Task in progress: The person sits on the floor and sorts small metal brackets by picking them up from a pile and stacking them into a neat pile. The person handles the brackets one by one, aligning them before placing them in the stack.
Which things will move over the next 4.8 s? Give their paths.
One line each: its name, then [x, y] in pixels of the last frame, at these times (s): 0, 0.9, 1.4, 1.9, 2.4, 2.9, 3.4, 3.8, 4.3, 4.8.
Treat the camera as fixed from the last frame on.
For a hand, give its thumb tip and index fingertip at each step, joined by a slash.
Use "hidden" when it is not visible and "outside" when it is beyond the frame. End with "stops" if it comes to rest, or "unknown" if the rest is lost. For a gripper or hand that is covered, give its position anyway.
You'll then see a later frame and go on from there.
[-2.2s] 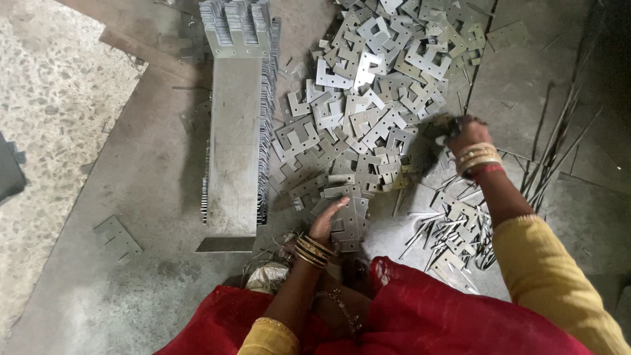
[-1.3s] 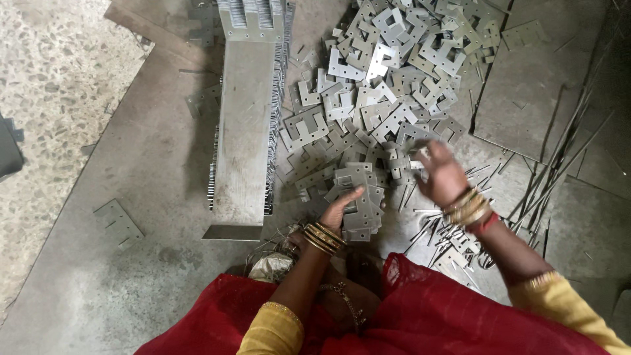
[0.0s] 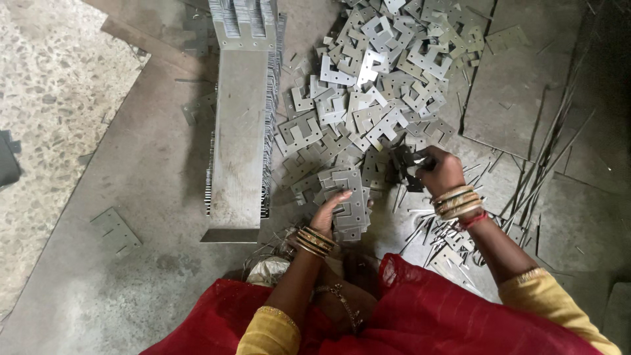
E-shaped metal plate: [409, 166] [350, 212] [364, 195] hidden hidden hidden hidden hidden hidden hidden
left hand: [346, 194]/[361, 195] [325, 186]/[346, 191] [320, 180]/[349, 178] [327, 178]/[357, 182] [310, 182]/[342, 179] [340, 177]/[354, 179] [325, 183]/[345, 180] [343, 193]/[355, 194] [341, 188]/[358, 192] [345, 187]/[360, 189]
right hand: [416, 169]/[417, 153] [361, 226]/[358, 215] [382, 199]/[380, 183] [370, 222]/[359, 226] [372, 232]/[371, 224] [385, 207]/[382, 195] [433, 156]/[444, 142] [423, 160]/[428, 140] [415, 164]/[416, 155] [398, 202]/[398, 187]

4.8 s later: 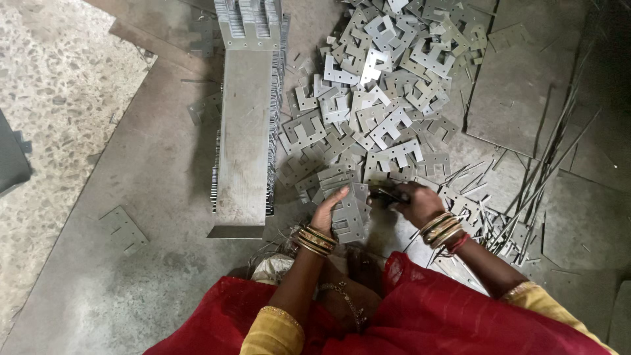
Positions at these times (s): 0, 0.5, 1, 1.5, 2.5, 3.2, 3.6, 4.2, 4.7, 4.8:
stack of E-shaped metal plates: [344, 207] [344, 203] [347, 203] [344, 210] [313, 190] [253, 184] [234, 180] [236, 178] stops
E-shaped metal plate: hidden [427, 160] [445, 164] hidden hidden hidden hidden hidden hidden hidden
left hand: [345, 188]/[360, 190] [334, 189]/[345, 187] [337, 186]/[360, 187] [337, 194]/[352, 194] [311, 179]/[324, 178] [250, 221]/[246, 161] [151, 163]/[183, 135] [133, 137]/[183, 119] [159, 144]/[208, 133] [173, 142]/[209, 133]
right hand: [398, 202]/[398, 188] [429, 175]/[432, 151] [456, 179]/[457, 176] [406, 175]/[406, 142] [339, 197]/[329, 179] [258, 209]/[253, 143] [248, 208]/[246, 143] [250, 207]/[248, 135] [258, 202]/[252, 147] [258, 203]/[249, 155]

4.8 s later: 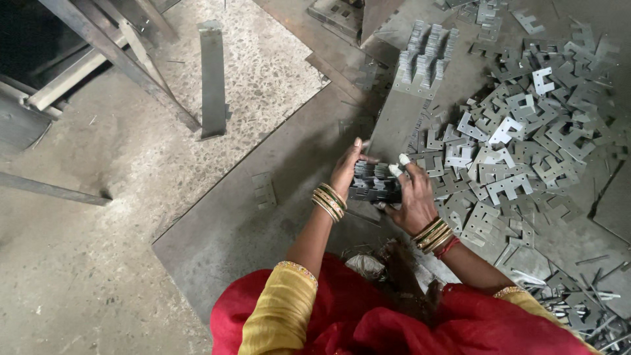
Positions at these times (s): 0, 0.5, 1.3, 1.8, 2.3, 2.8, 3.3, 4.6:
stack of E-shaped metal plates: [376, 182] [370, 180] [377, 161] [412, 85] [414, 93] stops
left hand: [356, 140]/[371, 144] [340, 135]/[362, 132] [383, 163]/[355, 141] [396, 168]/[363, 144] [403, 177]/[375, 150] [447, 200]/[438, 179] [479, 233]/[478, 239] [461, 223]/[470, 234]
right hand: [385, 207]/[399, 166] [368, 210]/[396, 160] [386, 181]/[387, 145] [403, 104]/[411, 63] [513, 187]/[524, 157] [518, 296]/[527, 267] [520, 290]/[523, 276] [569, 208]/[581, 190]

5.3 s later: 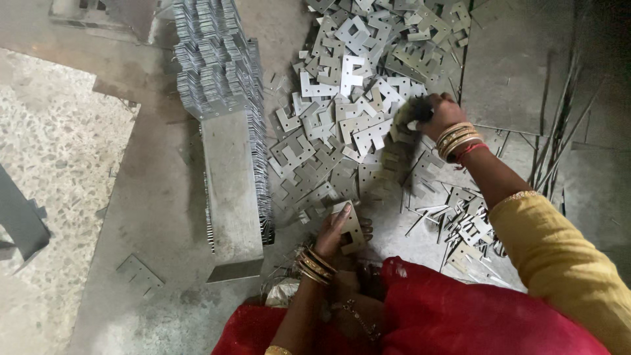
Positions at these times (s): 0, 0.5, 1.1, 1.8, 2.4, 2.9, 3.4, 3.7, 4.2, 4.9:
small stack of E-shaped metal plates: [349, 227] [351, 229] [351, 226] [346, 220] [340, 218] [332, 217] [337, 218] [331, 222] [332, 219] [327, 219]
E-shaped metal plate: hidden hidden [406, 73] [413, 140] [364, 217] hidden hidden hidden hidden hidden
left hand: [347, 205]/[353, 199] [349, 211]/[359, 216] [349, 209]/[360, 213] [349, 210]/[356, 204] [332, 205]/[345, 199] [315, 204]/[331, 199] [318, 204]/[332, 197] [316, 205]/[337, 206] [316, 207]/[323, 195] [319, 208]/[318, 201]
right hand: [418, 126]/[426, 99] [418, 85]/[426, 55] [420, 79]/[428, 71] [436, 145]/[432, 126] [376, 217]/[362, 197] [373, 176]/[361, 145] [365, 176]/[363, 154] [368, 166]/[366, 127] [372, 167]/[366, 144] [371, 158]/[368, 148]

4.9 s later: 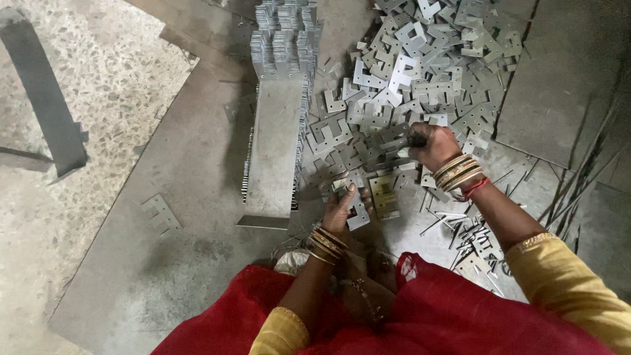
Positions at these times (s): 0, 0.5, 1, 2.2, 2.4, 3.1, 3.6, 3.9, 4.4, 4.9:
E-shaped metal plate: hidden hidden hidden hidden hidden [387, 176] [388, 176] [362, 202] hidden hidden
left hand: [350, 189]/[347, 184] [352, 187]/[364, 192] [347, 188]/[359, 187] [354, 193]/[360, 188] [358, 198]/[358, 196] [319, 182]/[328, 177] [326, 184]/[348, 189] [327, 179]/[357, 189] [329, 184]/[340, 178] [346, 179]/[372, 186]
right hand: [410, 152]/[409, 143] [397, 176]/[396, 153] [405, 181]/[415, 145] [401, 179]/[409, 157] [404, 180]/[409, 154] [392, 195]/[394, 174] [398, 186]/[397, 166] [388, 205]/[389, 183] [406, 190]/[402, 180] [444, 188]/[435, 166]

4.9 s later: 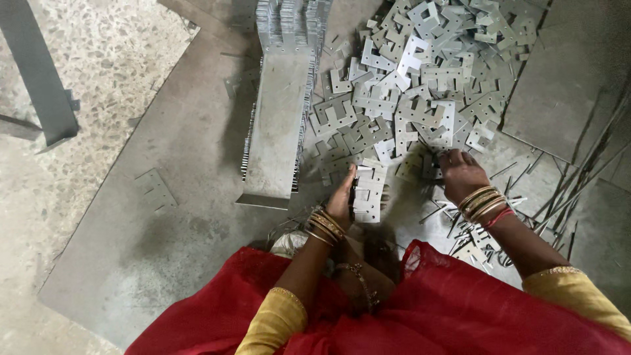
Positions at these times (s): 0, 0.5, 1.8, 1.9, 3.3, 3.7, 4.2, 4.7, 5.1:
small stack of E-shaped metal plates: [368, 191] [367, 191] [360, 197] [359, 190] [349, 198] [342, 195] stops
left hand: [351, 164]/[377, 172] [341, 166]/[369, 173] [347, 173]/[360, 177] [343, 173]/[361, 176] [317, 165]/[357, 172] [316, 166]/[347, 171] [310, 175]/[333, 156] [329, 172]/[345, 169] [322, 168]/[347, 174]
right hand: [449, 176]/[442, 154] [418, 173]/[410, 149] [405, 158]/[404, 145] [402, 157]/[407, 145] [391, 164]/[383, 139] [390, 157]/[378, 143] [392, 178]/[415, 149] [409, 166]/[406, 158] [370, 171]/[360, 150]

